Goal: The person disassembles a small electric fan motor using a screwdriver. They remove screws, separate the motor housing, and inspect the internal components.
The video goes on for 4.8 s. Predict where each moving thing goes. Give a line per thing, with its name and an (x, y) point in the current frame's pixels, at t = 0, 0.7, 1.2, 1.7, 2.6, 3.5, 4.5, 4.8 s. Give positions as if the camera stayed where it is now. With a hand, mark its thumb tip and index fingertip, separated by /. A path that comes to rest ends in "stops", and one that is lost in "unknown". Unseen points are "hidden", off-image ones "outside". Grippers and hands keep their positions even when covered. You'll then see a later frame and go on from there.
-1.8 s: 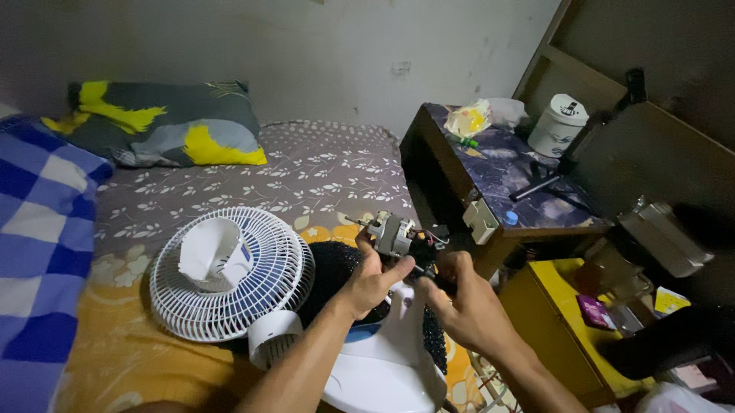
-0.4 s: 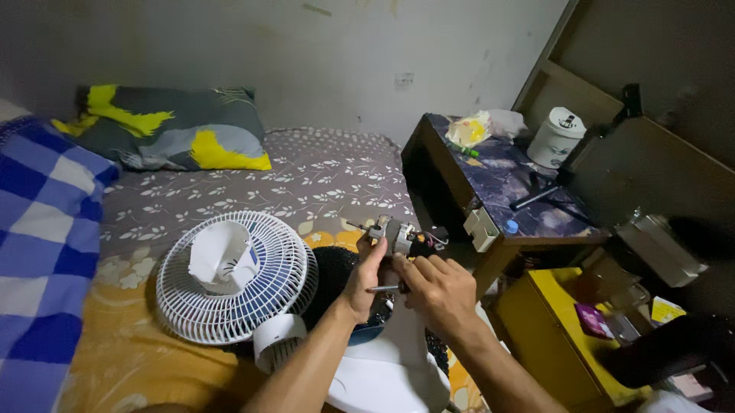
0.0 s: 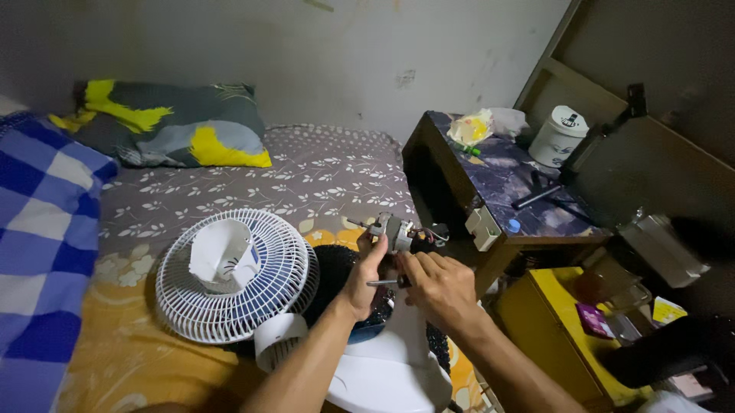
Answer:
black-handled screwdriver: (397, 282) (428, 267) (428, 268) (431, 267) (440, 272) (428, 265) (421, 271) (420, 275)
left hand: (380, 237)/(392, 233) (386, 244)/(379, 230) (408, 264)/(381, 234) (408, 263)/(384, 236) (405, 260)/(380, 236) (408, 264)/(385, 239) (398, 270)/(378, 240) (399, 269)/(378, 239)
right hand: (412, 299)/(405, 256) (429, 284)/(436, 276) (444, 269)/(440, 283) (445, 266)/(447, 277) (458, 248)/(448, 286) (436, 268)/(445, 283) (432, 284)/(446, 267) (436, 293)/(434, 267)

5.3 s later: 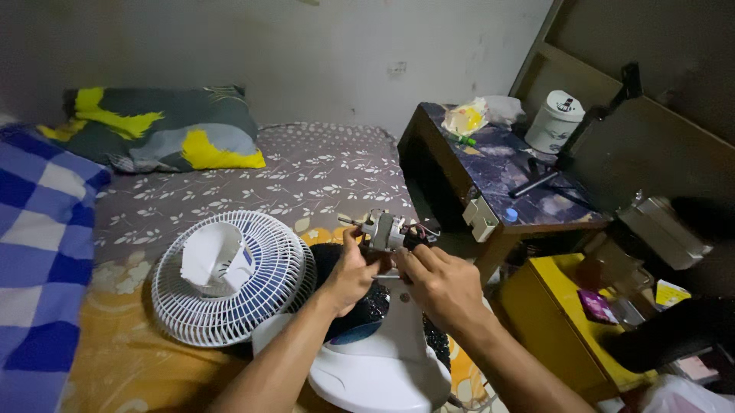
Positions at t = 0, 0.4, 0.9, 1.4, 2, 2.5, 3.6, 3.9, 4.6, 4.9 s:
fan motor on white stand: (386, 231) (380, 228) (384, 231) (388, 234) (369, 228) (384, 238) (401, 214) (388, 230) (386, 258) (386, 261)
black-handled screwdriver: (402, 276) (393, 281) (398, 285) (411, 294) (467, 276) (446, 276) (477, 244) (437, 271) (458, 289) (425, 302)
left hand: (386, 261)/(369, 232) (378, 259)/(366, 231) (381, 258)/(367, 228) (385, 263)/(369, 231) (370, 259)/(358, 228) (374, 253)/(365, 241) (384, 230)/(394, 220) (372, 240)/(380, 226) (388, 289)/(375, 230) (387, 298)/(370, 229)
right hand: (406, 272)/(398, 251) (402, 270)/(388, 245) (401, 269)/(397, 254) (412, 284)/(410, 264) (452, 273)/(454, 267) (443, 271)/(434, 265) (418, 239)/(432, 223) (388, 265)/(417, 235) (448, 313)/(442, 278) (449, 331)/(436, 306)

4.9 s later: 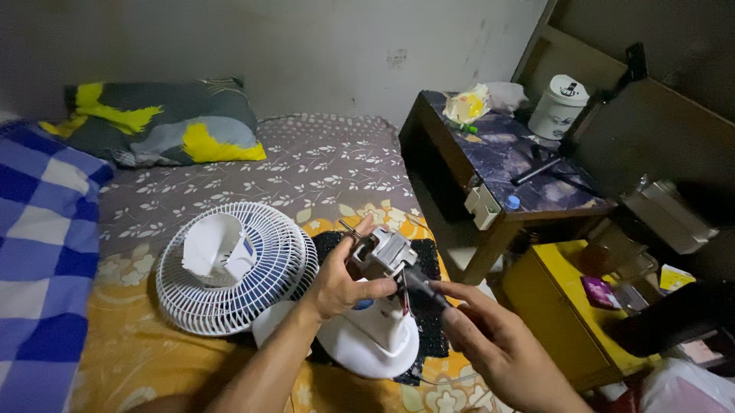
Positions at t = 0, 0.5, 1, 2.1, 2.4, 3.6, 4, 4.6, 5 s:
left hand: (388, 287)/(371, 220) (389, 283)/(379, 230) (391, 284)/(378, 227) (391, 280)/(389, 236) (391, 277)/(386, 239) (386, 264)/(387, 236) (372, 253)/(387, 231) (388, 281)/(379, 234) (387, 283)/(377, 229)
right hand: (451, 319)/(438, 295) (438, 303)/(433, 301) (446, 291)/(440, 300) (428, 311)/(432, 300) (427, 318)/(423, 289) (434, 307)/(439, 312) (428, 312)/(443, 304) (443, 299)/(458, 302) (430, 311)/(446, 298)

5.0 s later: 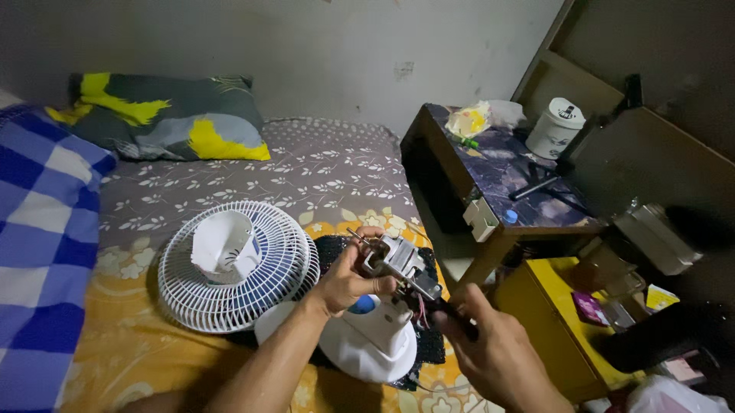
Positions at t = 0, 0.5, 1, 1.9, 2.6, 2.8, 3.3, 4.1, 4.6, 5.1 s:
black-handled screwdriver: (436, 304) (437, 303) (439, 304) (424, 296) (427, 304) (438, 307) (446, 304) (431, 302) (440, 297) (442, 298)
left hand: (391, 286)/(382, 233) (391, 287)/(380, 231) (392, 288)/(384, 233) (384, 272)/(384, 232) (388, 287)/(393, 249) (388, 285)/(388, 241) (393, 291)/(393, 247) (390, 285)/(386, 238) (395, 281)/(362, 216) (400, 278)/(384, 221)
right hand: (434, 316)/(450, 304) (442, 315)/(452, 307) (443, 322)/(456, 310) (438, 311)/(449, 295) (445, 310)/(447, 323) (439, 318)/(446, 306) (446, 316)/(452, 302) (437, 315)/(448, 295) (436, 312)/(448, 281) (439, 312)/(450, 278)

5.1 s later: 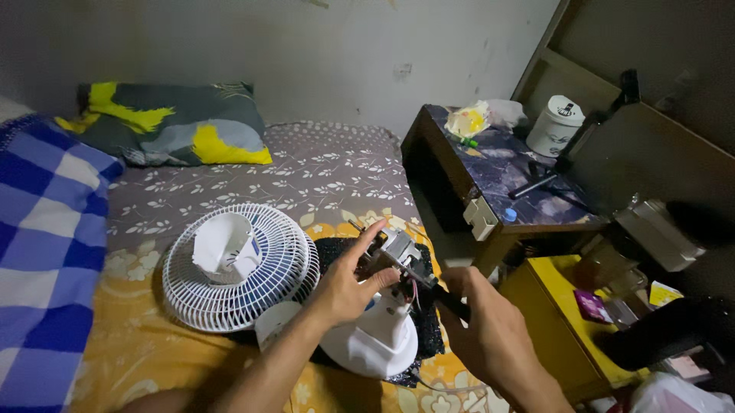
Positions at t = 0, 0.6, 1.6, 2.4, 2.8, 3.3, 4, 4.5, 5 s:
black-handled screwdriver: (439, 294) (440, 285) (448, 282) (441, 247) (425, 273) (432, 260) (434, 264) (432, 271) (428, 271)
right hand: (436, 307)/(447, 273) (435, 294)/(448, 259) (448, 298)/(454, 275) (414, 267)/(420, 263) (413, 275)/(418, 261) (416, 266)/(426, 266) (413, 278)/(426, 264) (422, 278)/(427, 268) (420, 281)/(425, 266)

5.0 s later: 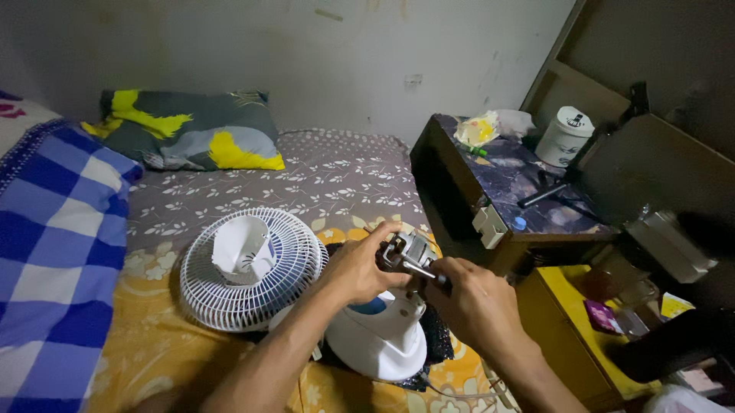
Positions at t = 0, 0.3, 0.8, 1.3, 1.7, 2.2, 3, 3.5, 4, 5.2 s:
fan motor on white stand: (410, 252) (408, 250) (408, 249) (407, 246) (408, 248) (410, 245) (412, 243) (411, 242) (410, 244) (379, 253)
black-handled screwdriver: (436, 279) (440, 279) (437, 269) (453, 260) (443, 264) (442, 262) (452, 263) (452, 251) (471, 241) (464, 297)
left hand: (409, 282)/(400, 226) (404, 280)/(398, 222) (401, 277)/(398, 224) (405, 277)/(398, 218) (406, 273)/(399, 217) (409, 271)/(402, 217) (414, 272)/(405, 219) (403, 260)/(401, 216) (399, 264)/(401, 217) (365, 275)/(366, 224)
right hand: (429, 288)/(434, 274) (430, 286)/(429, 262) (414, 274)/(427, 261) (434, 279)/(443, 256) (424, 266)/(428, 255) (431, 267)/(438, 258) (443, 267)/(445, 248) (434, 268)/(438, 265) (448, 255)/(438, 249) (445, 299)/(440, 299)

